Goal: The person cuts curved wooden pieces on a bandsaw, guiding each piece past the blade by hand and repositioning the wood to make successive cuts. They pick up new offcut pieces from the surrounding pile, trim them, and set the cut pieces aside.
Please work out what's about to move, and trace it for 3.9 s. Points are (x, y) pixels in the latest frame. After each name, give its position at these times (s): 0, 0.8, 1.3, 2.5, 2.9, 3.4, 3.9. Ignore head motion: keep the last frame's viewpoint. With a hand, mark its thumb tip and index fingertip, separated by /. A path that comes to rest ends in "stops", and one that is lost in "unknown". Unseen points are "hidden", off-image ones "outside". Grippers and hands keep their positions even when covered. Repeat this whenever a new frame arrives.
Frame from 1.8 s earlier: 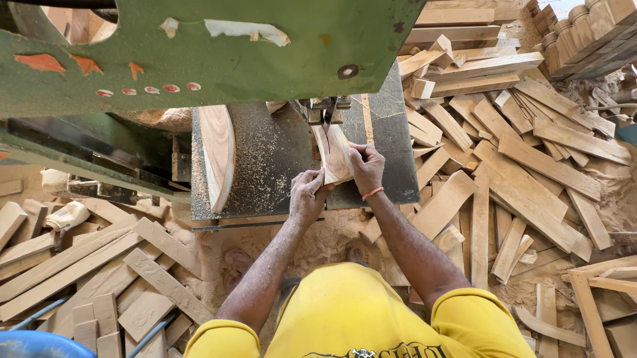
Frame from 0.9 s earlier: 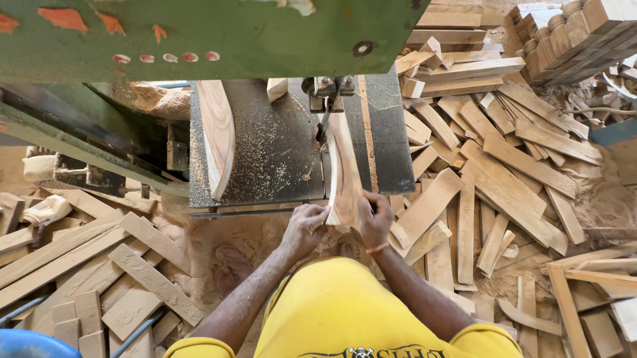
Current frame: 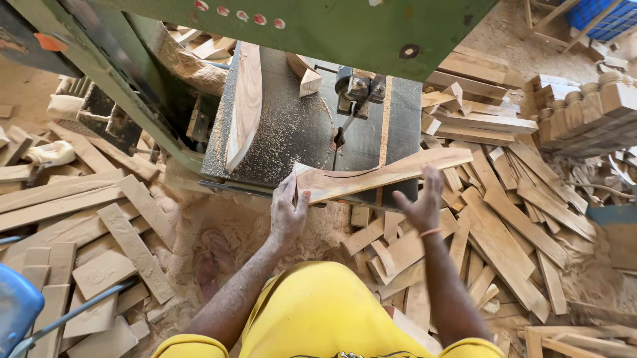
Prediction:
long curved wooden leg piece: (378, 176) (365, 223) (370, 223) (373, 220) (373, 216) stops
left hand: (307, 191)/(289, 173) (311, 145)/(317, 145) (314, 146)/(319, 145) (311, 149)/(318, 147) (313, 144)/(319, 143) (313, 139)/(319, 138) (314, 136)/(320, 137)
right hand: (396, 190)/(424, 166) (374, 261)/(402, 243) (379, 259)/(407, 237) (387, 257)/(408, 235) (385, 254)/(406, 232) (378, 252)/(402, 232) (376, 250)/(403, 230)

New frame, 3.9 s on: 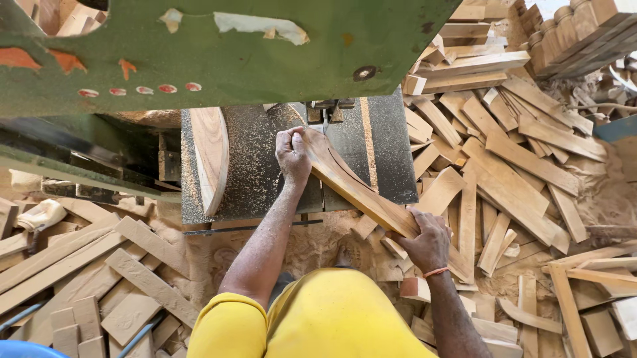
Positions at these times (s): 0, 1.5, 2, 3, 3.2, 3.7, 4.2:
long curved wooden leg piece: (370, 203) (364, 205) (359, 207) (353, 206) (352, 205) (351, 204) (353, 195)
left hand: (295, 134)/(301, 132) (293, 122)/(300, 120) (296, 122)/(302, 120) (295, 115)/(302, 112) (297, 112)/(303, 111) (298, 108)/(305, 104) (297, 88)/(300, 84)
right hand: (386, 236)/(409, 209) (369, 239)/(398, 215) (369, 244)/(397, 220) (360, 243)/(391, 221) (357, 244)/(388, 222) (353, 241)/(386, 221) (352, 227)/(382, 210)

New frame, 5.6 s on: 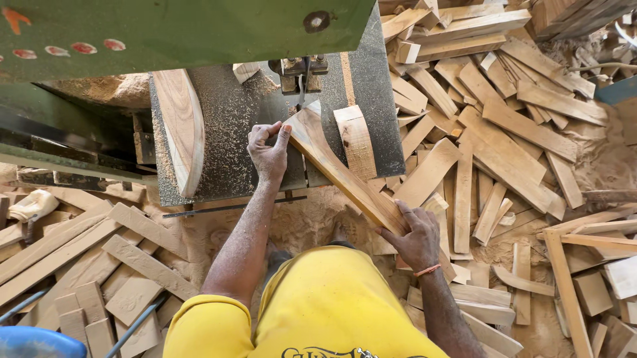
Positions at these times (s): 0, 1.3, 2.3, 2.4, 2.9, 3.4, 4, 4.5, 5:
long curved wooden leg piece: (364, 197) (370, 187) (368, 185) (366, 183) (367, 184) (366, 183) (365, 181) (364, 177) (359, 175)
right hand: (377, 232)/(399, 202) (389, 222)/(406, 191) (391, 222)/(409, 191) (390, 222)/(409, 191) (387, 221)/(407, 192) (387, 219)/(402, 189) (384, 216)/(403, 187) (380, 214)/(400, 185) (378, 211)/(398, 182)

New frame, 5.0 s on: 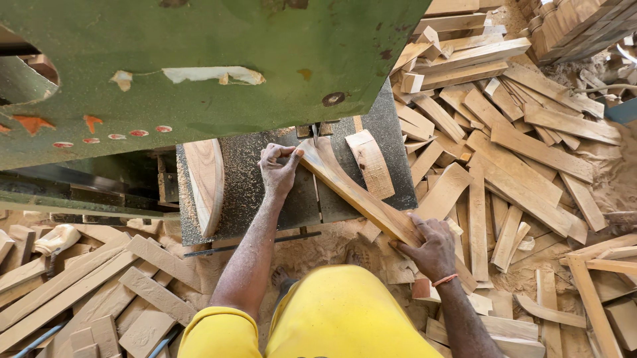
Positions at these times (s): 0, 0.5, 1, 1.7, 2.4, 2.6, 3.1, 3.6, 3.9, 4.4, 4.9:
long curved wooden leg piece: (372, 209) (382, 211) (383, 216) (379, 217) (373, 224) (371, 222) (367, 221) (363, 220) (362, 220) (360, 217) (357, 204)
left hand: (303, 152)/(294, 153) (305, 142)/(298, 145) (305, 142)/(298, 144) (304, 135)/(297, 138) (302, 132)/(295, 135) (302, 129)/(296, 130) (301, 126)/(298, 126) (299, 121)/(298, 120) (300, 119)/(294, 117) (300, 112)/(292, 108) (368, 249)/(365, 226)
right hand: (392, 245)/(411, 215) (441, 267)/(445, 247) (451, 271)/(440, 256) (439, 272)/(431, 260) (426, 284)/(422, 270) (422, 283)/(419, 269) (416, 284)/(413, 272) (409, 283)/(407, 270) (405, 281)/(402, 270) (396, 280)/(395, 268) (393, 280)/(392, 266)

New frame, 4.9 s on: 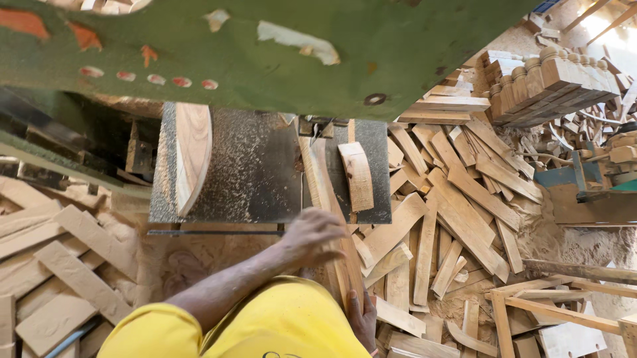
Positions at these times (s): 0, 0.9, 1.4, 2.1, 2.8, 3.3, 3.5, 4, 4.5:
long curved wooden leg piece: (331, 214) (326, 211) (324, 209) (322, 204) (321, 212) (320, 210) (319, 210) (316, 201) (315, 196)
left hand: (341, 258)/(340, 236) (353, 252)/(336, 241) (350, 250)/(334, 240) (348, 241)/(332, 234) (332, 239)/(328, 224) (336, 307)/(302, 245) (336, 309)/(303, 246) (329, 292)/(299, 237) (321, 281)/(298, 228)
right hand: (352, 293)/(352, 279) (340, 287)/(338, 282) (337, 286)/(340, 280) (332, 281)/(333, 272) (346, 192)/(375, 169) (307, 214)/(325, 177) (305, 223)/(324, 177) (323, 193)/(322, 169) (320, 185)/(312, 166)

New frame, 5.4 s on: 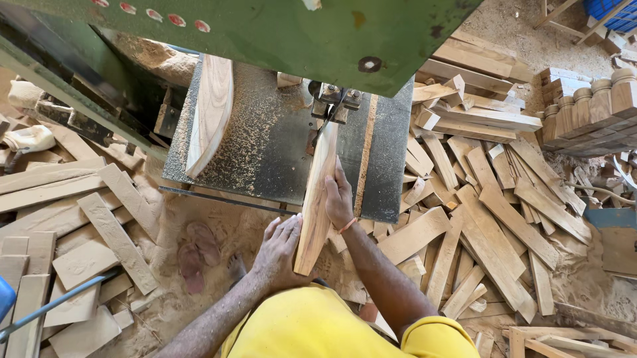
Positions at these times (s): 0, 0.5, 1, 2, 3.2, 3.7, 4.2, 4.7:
long curved wooden leg piece: (320, 182) (319, 179) (320, 175) (323, 171) (323, 162) (324, 160) (324, 155) (324, 152)
left hand: (316, 277)/(298, 217) (313, 274)/(296, 214) (315, 268)/(298, 208) (311, 265)/(296, 210) (310, 256)/(300, 201) (311, 250)/(300, 196) (311, 247)/(299, 191) (313, 242)/(300, 187)
right hand: (328, 178)/(333, 154) (329, 175)/(334, 153) (329, 171)/(334, 151) (294, 218)/(336, 189) (298, 205)/(336, 177) (298, 200)/(336, 172) (299, 194)/(336, 167) (299, 190)/(336, 163)

